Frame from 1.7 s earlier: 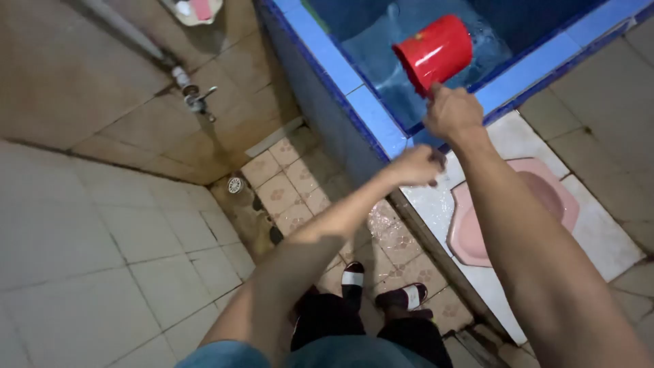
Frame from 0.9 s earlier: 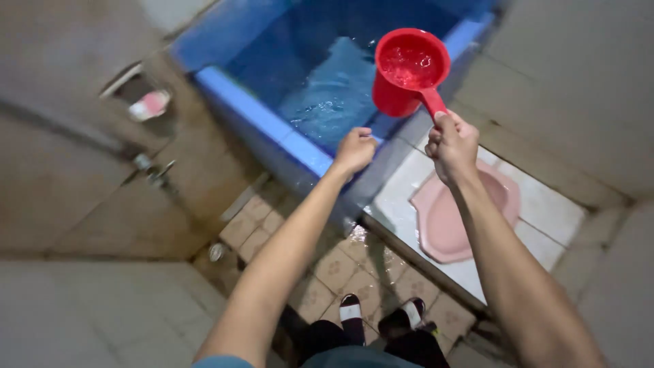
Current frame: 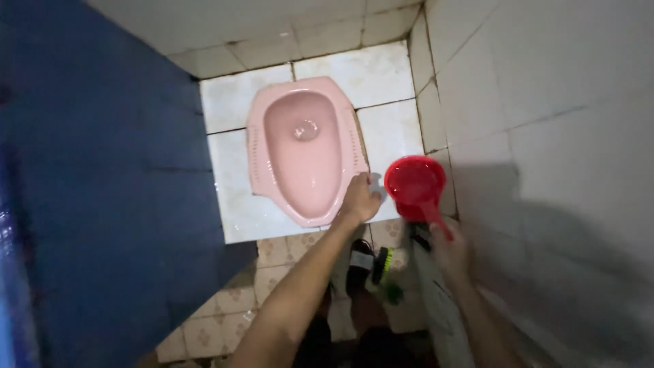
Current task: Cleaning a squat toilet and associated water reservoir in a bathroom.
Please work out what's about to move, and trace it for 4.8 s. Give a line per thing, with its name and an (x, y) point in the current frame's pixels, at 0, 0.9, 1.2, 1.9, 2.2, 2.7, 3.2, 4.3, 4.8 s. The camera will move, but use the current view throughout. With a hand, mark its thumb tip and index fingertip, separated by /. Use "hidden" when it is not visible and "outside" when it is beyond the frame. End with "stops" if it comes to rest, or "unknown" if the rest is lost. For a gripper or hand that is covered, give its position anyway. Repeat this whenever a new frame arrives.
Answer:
red plastic water dipper: (416, 189) (405, 98) (402, 106) (313, 59) (297, 78) (282, 94) (218, 144) outside outside
left hand: (377, 192)/(371, 177) (370, 131)/(369, 111) (356, 127)/(355, 108) (296, 115)/(285, 94) (275, 139)/(264, 119) (270, 171)/(263, 153) (241, 188)/(229, 172) (213, 254)/(186, 231) (199, 272)/(161, 253)
right hand: (435, 225)/(432, 226) (416, 124)/(415, 133) (418, 121)/(415, 130) (333, 68)/(335, 73) (329, 83)/(328, 88) (294, 106)/(302, 101) (239, 168)/(240, 155) outside outside

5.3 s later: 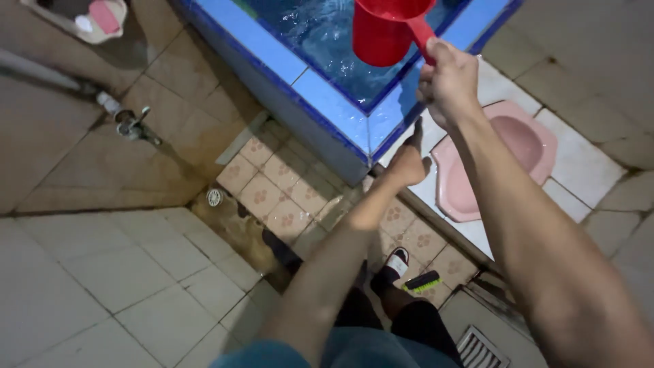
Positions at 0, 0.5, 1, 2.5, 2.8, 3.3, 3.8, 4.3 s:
red plastic water dipper: (392, 27) (604, 77) (592, 218) (499, 268) (510, 272) (534, 280) (517, 267) (495, 247)
left hand: (431, 162)/(415, 116) (498, 137)/(493, 106) (554, 217)/(551, 223) (462, 231)/(475, 228) (473, 238)/(485, 235) (478, 244)/(494, 239) (483, 248)/(489, 240) (458, 226)/(465, 221)
right hand: (434, 40)/(425, 52) outside/(638, 120) (579, 283)/(575, 267) (480, 291)/(476, 293) (493, 295)/(485, 295) (521, 298)/(523, 299) (501, 290)/(497, 285) (479, 273)/(482, 266)

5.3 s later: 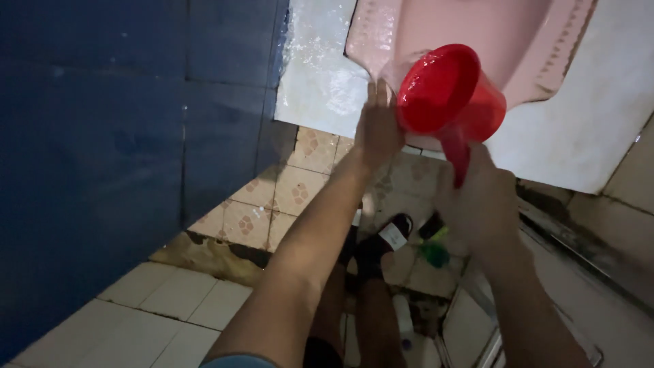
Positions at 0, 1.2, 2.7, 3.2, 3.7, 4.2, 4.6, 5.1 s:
red plastic water dipper: (450, 96) outside hidden hidden hidden hidden hidden hidden
left hand: (400, 127)/(399, 95) (459, 101)/(480, 56) (309, 43)/(281, 29) (169, 85)/(163, 4) outside outside unknown
right hand: (445, 165)/(462, 146) (639, 128)/outside outside unknown

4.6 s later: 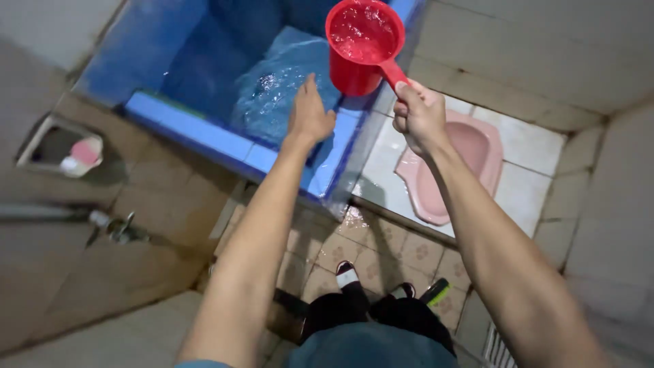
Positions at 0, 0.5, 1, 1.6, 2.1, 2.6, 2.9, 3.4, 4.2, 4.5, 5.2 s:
red plastic water dipper: (364, 46) (538, 150) (531, 231) (517, 248) (519, 261) (539, 223) (554, 186) (526, 129) (436, 92) (428, 99) (426, 93)
left hand: (333, 112)/(308, 71) (458, 164)/(457, 131) (464, 220)/(464, 197) (472, 232)/(474, 210) (487, 238)/(489, 221) (501, 209)/(501, 195) (501, 181)/(502, 169) (470, 145)/(471, 131) (398, 127)/(395, 115) (396, 133)/(395, 119) (398, 127)/(395, 120)
right hand: (401, 82)/(393, 82) (551, 192)/(542, 197) (540, 263)/(533, 260) (520, 283)/(518, 280) (521, 286)/(515, 284) (542, 241)/(539, 240) (560, 196)/(555, 200) (529, 143)/(533, 149) (433, 117)/(437, 115) (432, 121)/(435, 116) (438, 127)/(435, 112)

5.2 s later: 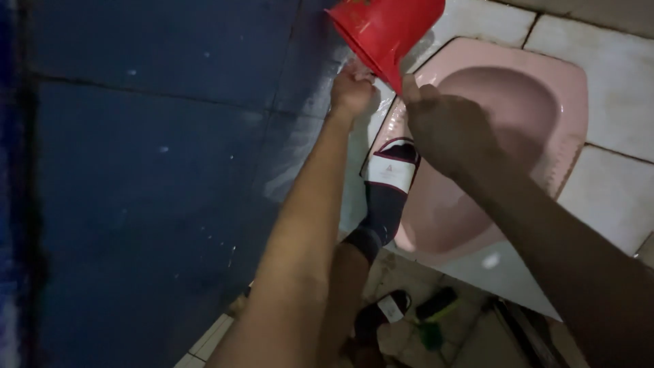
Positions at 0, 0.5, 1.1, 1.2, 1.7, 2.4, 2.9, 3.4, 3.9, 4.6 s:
red plastic water dipper: (388, 29) (616, 39) hidden hidden outside outside hidden outside outside (513, 289)
left hand: (370, 80)/(365, 62) (349, 89)/(349, 58) (299, 121)/(300, 102) (232, 148)/(210, 108) outside outside outside outside (437, 331)/(448, 300) (451, 249)/(455, 241)
right hand: (420, 116)/(415, 77) (646, 222)/outside unknown

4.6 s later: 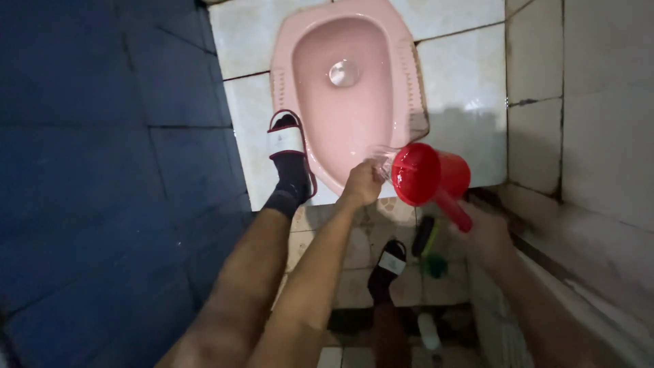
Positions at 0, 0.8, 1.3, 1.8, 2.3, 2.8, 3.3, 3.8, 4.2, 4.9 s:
red plastic water dipper: (429, 176) (495, 197) (496, 180) (489, 72) (444, 76) (416, 21) (350, 45) (426, 133) (437, 116) outside
left hand: (378, 174)/(379, 167) (444, 164)/(451, 164) (434, 149)/(446, 135) (408, 96)/(410, 85) (366, 118)/(371, 109) (341, 107)/(343, 98) (330, 118)/(329, 100) (368, 166)/(358, 146) (350, 192)/(344, 155) outside
right hand: (453, 227)/(456, 201) (505, 226)/(502, 237) (507, 203)/(504, 206) (506, 87)/(497, 82) (461, 119)/(469, 107) (421, 67)/(435, 62) (372, 92)/(375, 73) (433, 199)/(434, 176) (469, 238)/(470, 202) outside

